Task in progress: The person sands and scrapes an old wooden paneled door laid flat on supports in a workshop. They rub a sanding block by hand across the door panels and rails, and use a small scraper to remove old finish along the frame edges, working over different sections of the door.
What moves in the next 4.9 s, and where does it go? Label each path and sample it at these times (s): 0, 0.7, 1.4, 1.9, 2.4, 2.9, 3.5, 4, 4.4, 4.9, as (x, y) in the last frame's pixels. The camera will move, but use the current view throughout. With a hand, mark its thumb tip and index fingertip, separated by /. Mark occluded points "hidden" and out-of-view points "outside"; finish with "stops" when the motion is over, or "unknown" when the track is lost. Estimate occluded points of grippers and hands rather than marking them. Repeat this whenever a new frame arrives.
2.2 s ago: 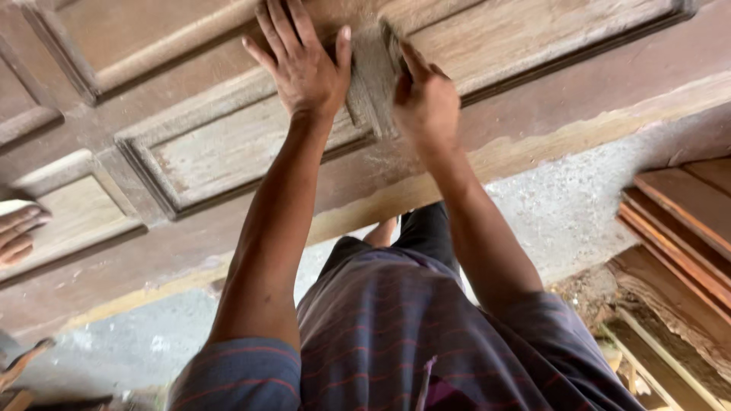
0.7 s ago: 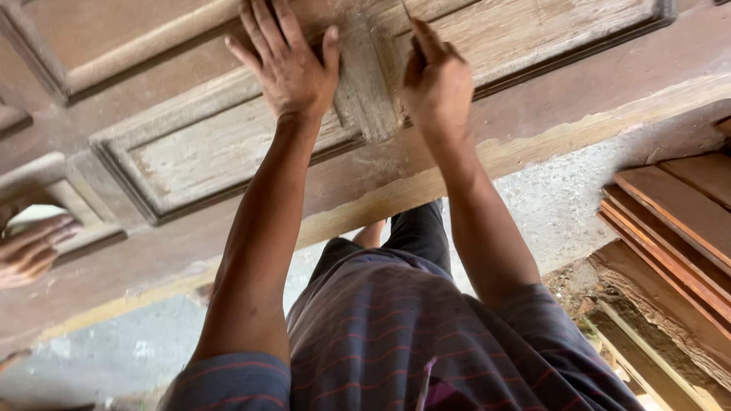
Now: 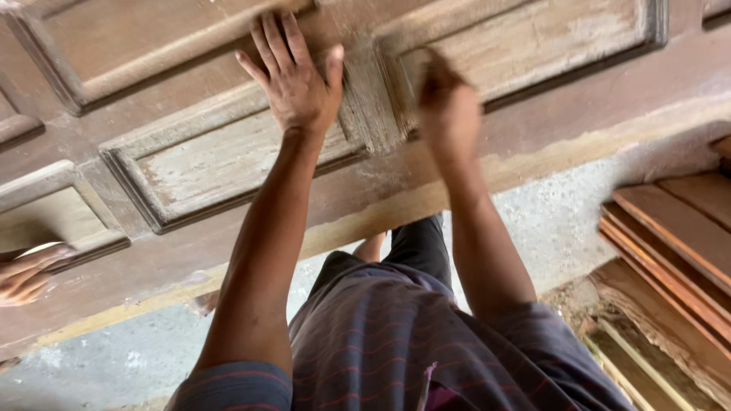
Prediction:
small wooden-handled chisel scraper: (432, 71) (523, 131) (633, 118) (593, 118) (609, 118) (612, 111) (577, 97) (561, 108) (604, 134) (666, 265)
left hand: (338, 47)/(281, 12) (330, 48)/(275, 14) (334, 128)/(336, 150) (396, 187)/(370, 149) (410, 183)/(376, 139) (392, 195)/(350, 159) (350, 198)/(293, 190) (353, 193)/(297, 183) (357, 184)/(306, 162) (421, 159)/(411, 134)
right hand: (428, 68)/(427, 49) (507, 129)/(519, 103) (607, 127)/(615, 97) (598, 132)/(606, 99) (599, 128)/(609, 97) (606, 122)/(617, 88) (575, 116)/(579, 82) (552, 118)/(552, 82) (592, 153)/(604, 114) (655, 267)/(681, 245)

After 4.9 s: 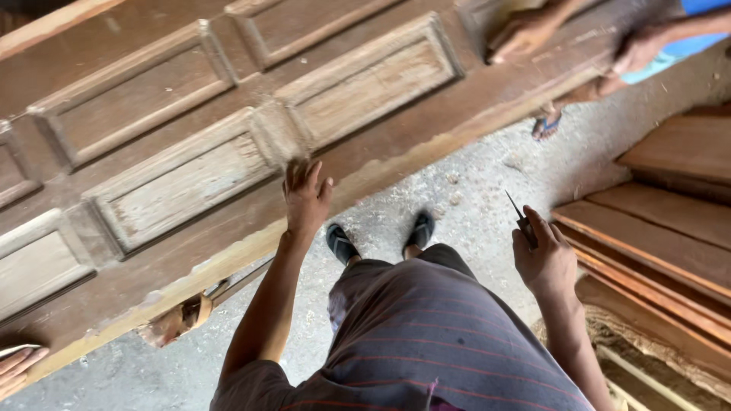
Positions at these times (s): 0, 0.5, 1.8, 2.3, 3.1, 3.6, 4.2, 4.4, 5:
small wooden-handled chisel scraper: (524, 224) (629, 249) outside outside outside outside outside outside outside
left hand: (334, 182)/(322, 165) (495, 211)/(488, 212) outside outside outside outside outside outside outside
right hand: (518, 227)/(526, 205) (618, 259)/(630, 240) outside outside outside outside outside outside outside

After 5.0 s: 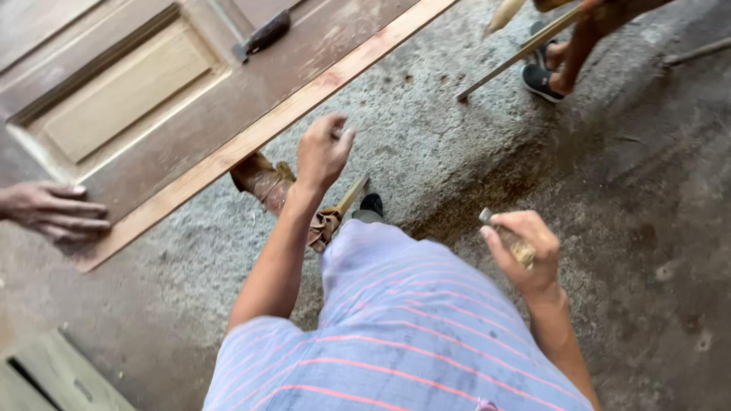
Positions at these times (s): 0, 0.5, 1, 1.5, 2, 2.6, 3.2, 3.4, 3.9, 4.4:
small wooden-handled chisel scraper: (511, 240) (516, 89) outside outside outside outside outside outside outside outside
black-handled scraper: (264, 35) (264, 35) (264, 35) (246, 35) (227, 7) (185, 45) stops
left hand: (353, 130)/(344, 118) (297, 66)/(270, 47) (294, 49)/(262, 21) (273, 51)/(264, 44) (237, 40)/(236, 30) (231, 106)/(201, 82) (225, 113)/(202, 144) (222, 104)/(204, 140) stops
right hand: (485, 233)/(495, 223) (489, 90)/(496, 78) outside outside outside outside outside outside outside outside

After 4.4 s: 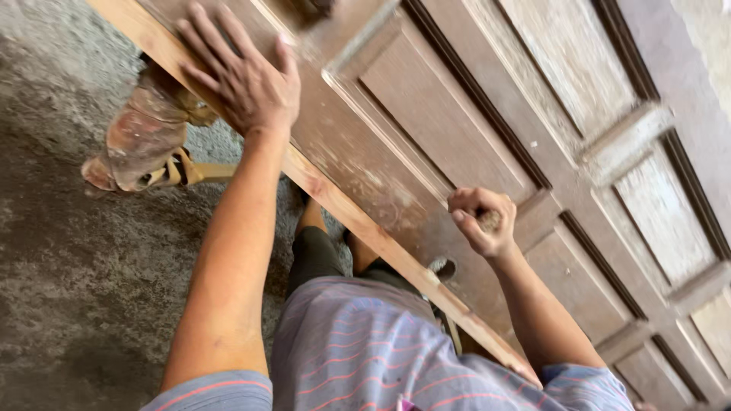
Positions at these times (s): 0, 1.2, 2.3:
small wooden-handled chisel scraper: (480, 216) (524, 130) (500, 84)
left hand: (277, 35)/(212, 4) (275, 40)/(209, 7) (273, 41)/(206, 18)
right hand: (451, 196)/(466, 204) (517, 110)/(524, 118) (491, 69)/(499, 84)

